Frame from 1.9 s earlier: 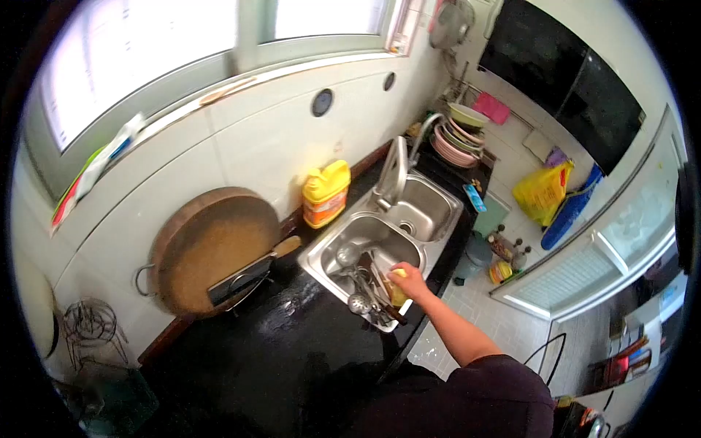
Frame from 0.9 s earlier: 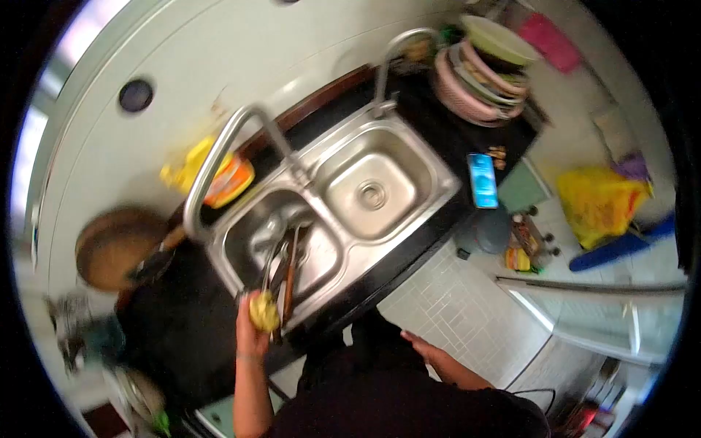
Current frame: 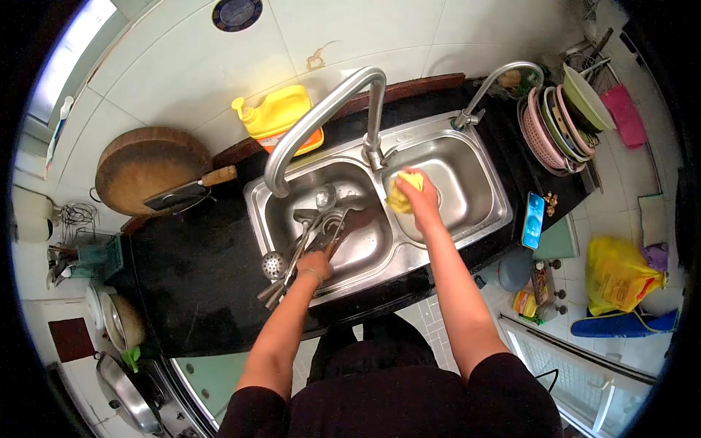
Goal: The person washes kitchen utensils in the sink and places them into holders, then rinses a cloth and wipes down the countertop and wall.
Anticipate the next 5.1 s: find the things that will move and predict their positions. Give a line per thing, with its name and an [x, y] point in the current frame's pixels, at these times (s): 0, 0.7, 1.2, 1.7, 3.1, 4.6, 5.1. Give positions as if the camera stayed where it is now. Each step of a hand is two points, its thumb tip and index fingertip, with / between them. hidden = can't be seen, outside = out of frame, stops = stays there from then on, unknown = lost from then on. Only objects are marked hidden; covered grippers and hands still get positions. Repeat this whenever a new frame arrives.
yellow cloth: [403, 191] [389, 174] [388, 178] [388, 179] [390, 178] [419, 272] [419, 272]
smartphone with blue screen: [532, 220] [532, 220] [532, 220] [532, 220] [532, 220] [534, 213] [421, 320]
steel spatula with wooden handle: [334, 239] hidden hidden [309, 259] hidden [315, 260] [315, 260]
dark brown wooden spatula: [357, 219] hidden hidden [339, 223] [356, 225] stops
left hand: [328, 267]/[317, 258] [312, 198]/[324, 201] [324, 221]/[327, 227] [303, 290]/[304, 277] [318, 199]/[325, 207] [285, 357]/[297, 354] [272, 392]/[272, 376]
right hand: [399, 180]/[404, 169] [381, 170]/[387, 160] [384, 179]/[389, 164] [382, 179]/[387, 163] [384, 180]/[387, 162] [522, 227]/[552, 224] [433, 315]/[464, 263]

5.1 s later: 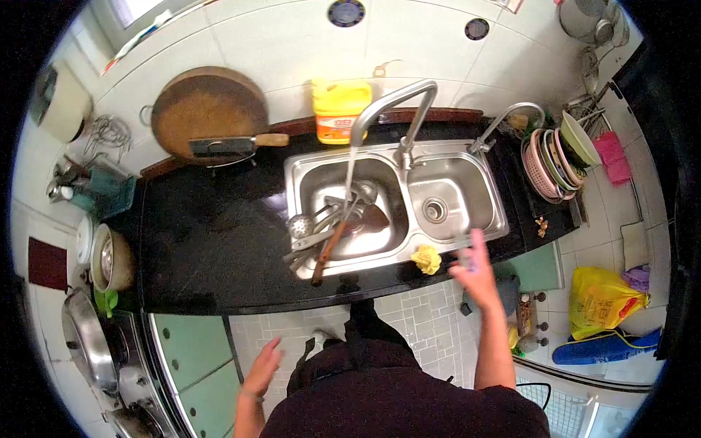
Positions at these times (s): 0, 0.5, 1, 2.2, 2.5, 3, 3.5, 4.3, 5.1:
smartphone with blue screen: [439, 296] [227, 378] hidden hidden hidden hidden hidden hidden hidden
steel spatula with wooden handle: [334, 241] [334, 241] [334, 241] [358, 234] [399, 220] [419, 233] [413, 231] [347, 177] [307, 233]
dark brown wooden spatula: [372, 219] [372, 219] [372, 219] [372, 219] hidden hidden hidden hidden [328, 197]
steel ladle: [370, 189] [370, 189] [370, 189] [370, 189] [370, 189] [370, 189] [351, 193] [312, 201] [310, 175]
left hand: [274, 349]/[273, 336] [214, 368]/[229, 353] [269, 424]/[257, 410] [278, 259]/[280, 257] [343, 222]/[339, 215] [354, 189]/[352, 196] [345, 217]/[347, 225] [310, 244]/[317, 249] [308, 239]/[317, 226]
right hand: [452, 272]/[476, 234] [270, 393]/[249, 351] [352, 308]/[351, 280] [361, 236]/[355, 230] [401, 214]/[405, 202] [425, 221]/[425, 211] [414, 219]/[417, 206] [338, 178]/[337, 169] [423, 181]/[423, 182]

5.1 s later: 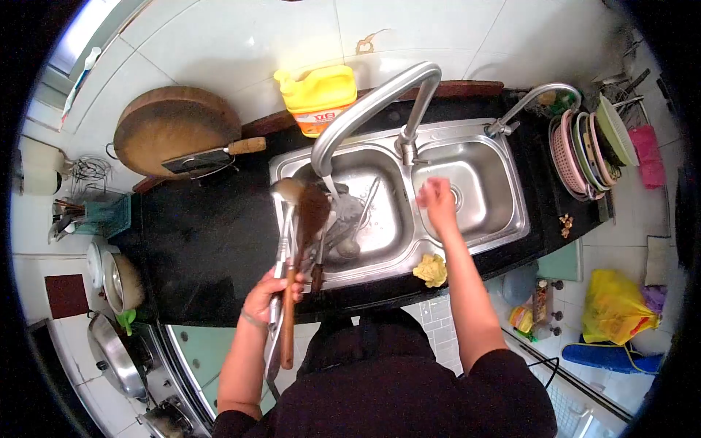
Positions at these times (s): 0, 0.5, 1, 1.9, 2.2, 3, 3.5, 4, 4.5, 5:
black spatula: [321, 246] [321, 246] [327, 231] [326, 237] [320, 225] [377, 171] [351, 194] [83, 258] hidden [29, 227]
steel spatula with wooden handle: [292, 257] [237, 289] [201, 297] [208, 287] [208, 291] [200, 288] [189, 284] [86, 291] [74, 285] [88, 278]
dark brown wooden spatula: [312, 214] [236, 236] [195, 261] [207, 247] [207, 246] [196, 245] [171, 254] [64, 274] [66, 287] [81, 276]
steel ladle: [288, 192] [192, 230] [147, 261] [160, 241] [161, 244] [149, 235] [123, 254] [43, 291] [56, 307] [71, 292]
left hand: [285, 283]/[297, 260] [232, 307]/[245, 276] [196, 320]/[207, 295] [201, 311]/[215, 286] [202, 312]/[215, 287] [195, 312]/[206, 286] [189, 309]/[195, 287] [94, 318]/[95, 293] [92, 300]/[90, 295] [101, 304]/[100, 296]
right hand: [427, 184]/[428, 183] [336, 228]/[342, 223] [342, 253]/[340, 255] [347, 261]/[346, 264] [352, 257]/[350, 242] [419, 181]/[420, 176] [402, 204]/[406, 204] [123, 275]/[131, 271] [33, 255]/[35, 253] [37, 228]/[37, 227]

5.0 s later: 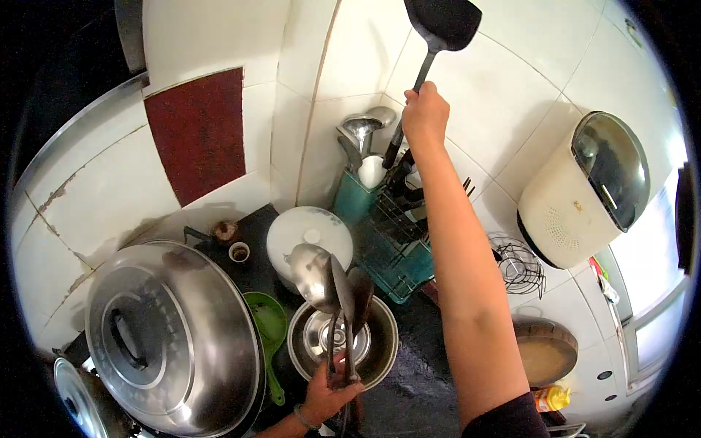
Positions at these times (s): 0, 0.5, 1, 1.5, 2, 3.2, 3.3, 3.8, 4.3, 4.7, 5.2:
black spatula: [427, 64] [477, 54] [569, 148] [511, 184] [493, 199] stops
steel spatula with wooden handle: [343, 296] [326, 289] [352, 299] [356, 302] [358, 311] [529, 245] [549, 213] [408, 85] [394, 91] [401, 99] [431, 74]
dark brown wooden spatula: [359, 293] [344, 289] [364, 298] [365, 304] [364, 307] [355, 306] [352, 310] [341, 305] [341, 295] stops
steel ladle: [313, 274] [297, 272] [315, 275] [312, 274] [313, 281] [297, 279] [288, 282] [287, 281] [284, 275] [275, 275] [275, 279]
left hand: [362, 385]/[345, 354] [350, 380]/[335, 351] [365, 389]/[351, 357] [368, 389]/[350, 359] [364, 396]/[349, 366] [344, 385]/[338, 366] [339, 388]/[334, 368] [327, 381]/[322, 363] [330, 377]/[325, 359] [331, 376]/[325, 360] [324, 374]/[322, 361]
right hand: [410, 94]/[417, 98] [452, 72]/[459, 78] [537, 161]/[540, 167] [478, 210]/[479, 208] [460, 226]/[460, 221] [457, 285]/[448, 282] [456, 219]/[450, 220] [375, 124]/[381, 126] [370, 137]/[381, 141] [375, 142]/[384, 145] [393, 118]/[397, 123]

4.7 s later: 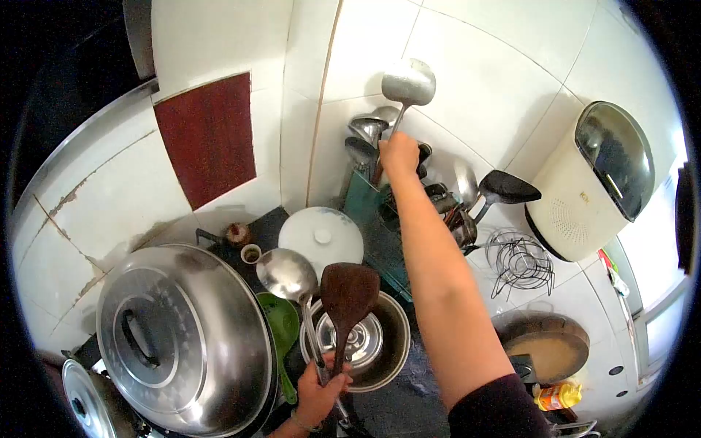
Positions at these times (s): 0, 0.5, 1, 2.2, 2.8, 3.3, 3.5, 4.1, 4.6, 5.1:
steel spatula with wooden handle: [405, 99] [434, 72] [380, 117] [394, 121] stops
dark brown wooden spatula: [349, 292] [349, 291] [351, 286] [464, 57] [410, 100] [419, 105] stops
steel ladle: [287, 274] [286, 278] [292, 273] [315, 283] [322, 280] [368, 279] [420, 253] [471, 83] [479, 71] [463, 57]
left hand: [343, 374]/[337, 357] [335, 371]/[334, 358] [340, 368]/[336, 353] [345, 383]/[346, 372] [354, 380]/[355, 368] [376, 387]/[382, 378] [380, 391]/[382, 387] [359, 392]/[360, 392] [357, 391]/[357, 390] [361, 386]/[364, 389]
right hand: [382, 141]/[391, 144] [398, 118]/[403, 122] [379, 157]/[388, 144] [448, 62]/[449, 70] [393, 132]/[403, 135] [393, 293]/[388, 272] [463, 277]/[448, 259] [467, 93]/[469, 98] [466, 74]/[474, 83] [458, 57]/[461, 64]

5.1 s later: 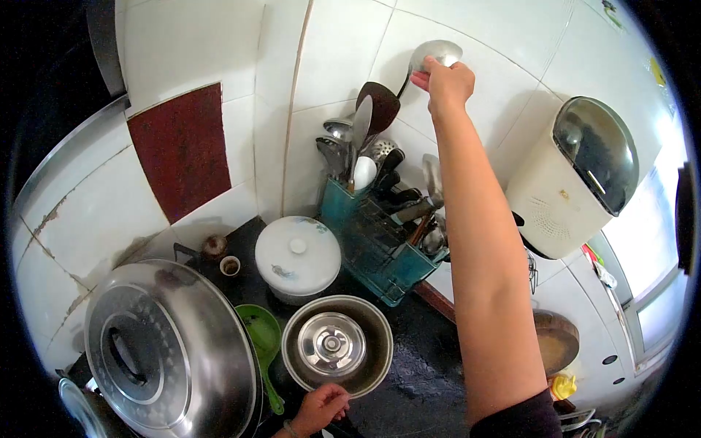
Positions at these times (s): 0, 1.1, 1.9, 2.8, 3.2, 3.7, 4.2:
steel ladle: [435, 58] [380, 80] [392, 88] hidden hidden hidden hidden
bunch of chopsticks: hidden hidden hidden outside outside outside [531, 433]
left hand: [346, 395]/[349, 398] [342, 394]/[344, 395] [333, 406]/[334, 405] outside outside outside [540, 427]/[536, 431]
right hand: [429, 58]/[433, 66] [383, 91]/[388, 93] [393, 88]/[410, 97] outside outside outside [549, 430]/[547, 428]

